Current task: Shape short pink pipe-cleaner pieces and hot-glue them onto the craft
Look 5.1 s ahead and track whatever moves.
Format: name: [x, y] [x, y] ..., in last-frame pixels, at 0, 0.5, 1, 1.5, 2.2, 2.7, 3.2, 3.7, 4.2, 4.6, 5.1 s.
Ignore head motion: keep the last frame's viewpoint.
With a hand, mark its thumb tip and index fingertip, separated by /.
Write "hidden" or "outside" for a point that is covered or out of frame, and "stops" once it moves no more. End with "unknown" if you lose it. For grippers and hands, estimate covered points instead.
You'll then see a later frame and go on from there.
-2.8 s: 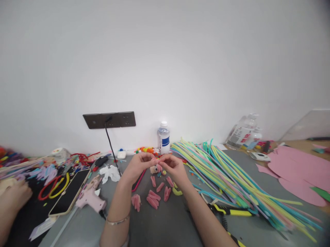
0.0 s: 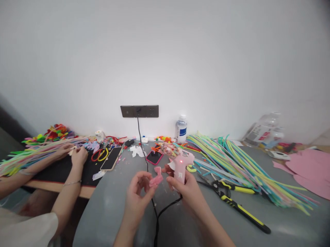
pink hot glue gun: [180, 161] [186, 170] [185, 167] [187, 171] [185, 188] [183, 189] [187, 187] [192, 186] [189, 187] [189, 186] [137, 154]
folded pink pipe-cleaner piece: [156, 181] [166, 186] [167, 185] [167, 188] [154, 181] [154, 182] [153, 182] [152, 181] [153, 181] [151, 181] [123, 200]
left hand: [155, 183]/[150, 178] [166, 190]/[162, 183] [165, 189]/[163, 184] [162, 190]/[163, 186] [149, 181]/[152, 179] [150, 181]/[152, 181] [148, 181]/[151, 181] [148, 181]/[149, 181] [150, 181]/[150, 181] [148, 181]/[148, 182] [121, 202]/[119, 204]
right hand: [165, 176]/[164, 169] [168, 186]/[167, 179] [169, 185]/[167, 175] [172, 188]/[169, 182] [187, 199]/[182, 210] [183, 198]/[180, 209] [187, 197]/[183, 208] [190, 197]/[187, 210] [187, 199]/[195, 217] [186, 196]/[190, 209] [138, 161]/[137, 162]

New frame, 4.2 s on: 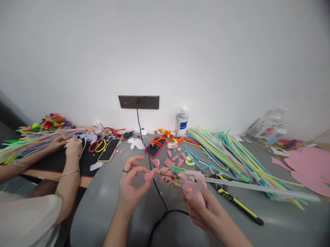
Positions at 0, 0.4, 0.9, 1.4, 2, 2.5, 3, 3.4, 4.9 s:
pink hot glue gun: [188, 182] [188, 180] [135, 146] [122, 152] [122, 152] [122, 152] [122, 152] [122, 152] hidden
folded pink pipe-cleaner piece: [151, 174] [149, 174] [119, 192] [119, 198] [169, 146] [174, 141] [179, 137] [178, 139] [177, 142]
folded pink pipe-cleaner piece: hidden hidden hidden hidden [176, 145] [194, 132] [194, 132] [186, 131] [190, 132]
left hand: [147, 174]/[148, 174] [145, 174]/[145, 175] [117, 194]/[115, 195] [118, 201]/[115, 201] [145, 148]/[143, 150] unknown
right hand: [185, 193]/[192, 210] [184, 190]/[187, 203] [136, 154]/[134, 154] [135, 164]/[131, 160] [172, 159]/[174, 158] [192, 131]/[191, 131] [197, 128]/[196, 134] [187, 131]/[186, 134] [192, 132]/[189, 130]

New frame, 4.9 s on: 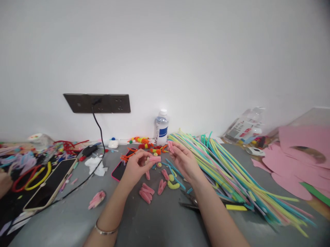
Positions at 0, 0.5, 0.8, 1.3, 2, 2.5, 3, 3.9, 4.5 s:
folded pink pipe-cleaner piece: [171, 146] [164, 149] [157, 157] [155, 159] [154, 159] [155, 159] [155, 158] [159, 161] [159, 161]
left hand: [155, 161]/[153, 160] [155, 161]/[153, 159] [155, 161]/[153, 160] [156, 161]/[153, 161] [155, 160]/[153, 161] [156, 161]/[152, 162] [156, 160]/[153, 160] [155, 165]/[155, 163] [159, 167]/[156, 161]
right hand: [172, 146]/[169, 143] [166, 152]/[165, 150] [162, 157]/[159, 156] [160, 158]/[156, 159] [159, 158]/[152, 158] [161, 158]/[155, 159] [159, 158]/[158, 161] [160, 167]/[156, 158] [158, 165]/[159, 159]

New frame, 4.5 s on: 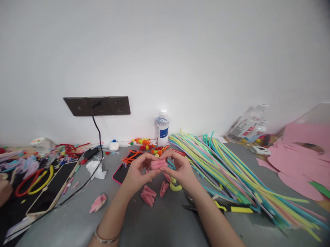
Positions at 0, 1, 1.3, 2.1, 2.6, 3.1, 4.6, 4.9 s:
folded pink pipe-cleaner piece: [160, 163] [158, 166] [158, 167] [159, 170] [159, 170] [160, 169] [162, 166] [161, 166]
left hand: [160, 170]/[157, 163] [157, 169]/[156, 167] [157, 171]/[156, 168] [158, 173]/[157, 171] [157, 174]/[157, 171] [159, 172]/[156, 170] [159, 168]/[158, 168] [160, 167]/[156, 167]
right hand: [159, 168]/[160, 161] [159, 171]/[161, 165] [159, 173]/[162, 167] [159, 173]/[163, 171] [159, 172]/[163, 171] [160, 170]/[164, 169] [162, 168]/[165, 168] [159, 169]/[164, 166]

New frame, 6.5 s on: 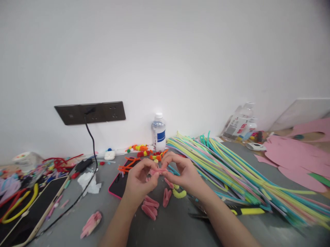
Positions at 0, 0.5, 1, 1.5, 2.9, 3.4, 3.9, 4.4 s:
folded pink pipe-cleaner piece: [160, 171] [160, 169] [161, 169] [160, 169] [161, 168] [159, 166] stops
left hand: [160, 172]/[156, 173] [158, 171]/[155, 171] [158, 173]/[156, 172] [160, 172]/[156, 170] [161, 170]/[158, 168] [161, 171]/[156, 164] stops

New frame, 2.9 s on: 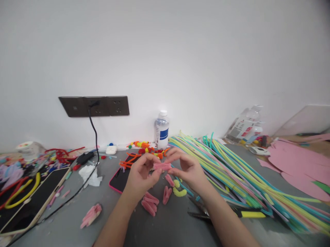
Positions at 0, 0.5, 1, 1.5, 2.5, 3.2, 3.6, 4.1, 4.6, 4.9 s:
right hand: [168, 172]/[167, 166] [167, 170]/[165, 165] [165, 169]/[165, 165] [166, 164]/[165, 163] stops

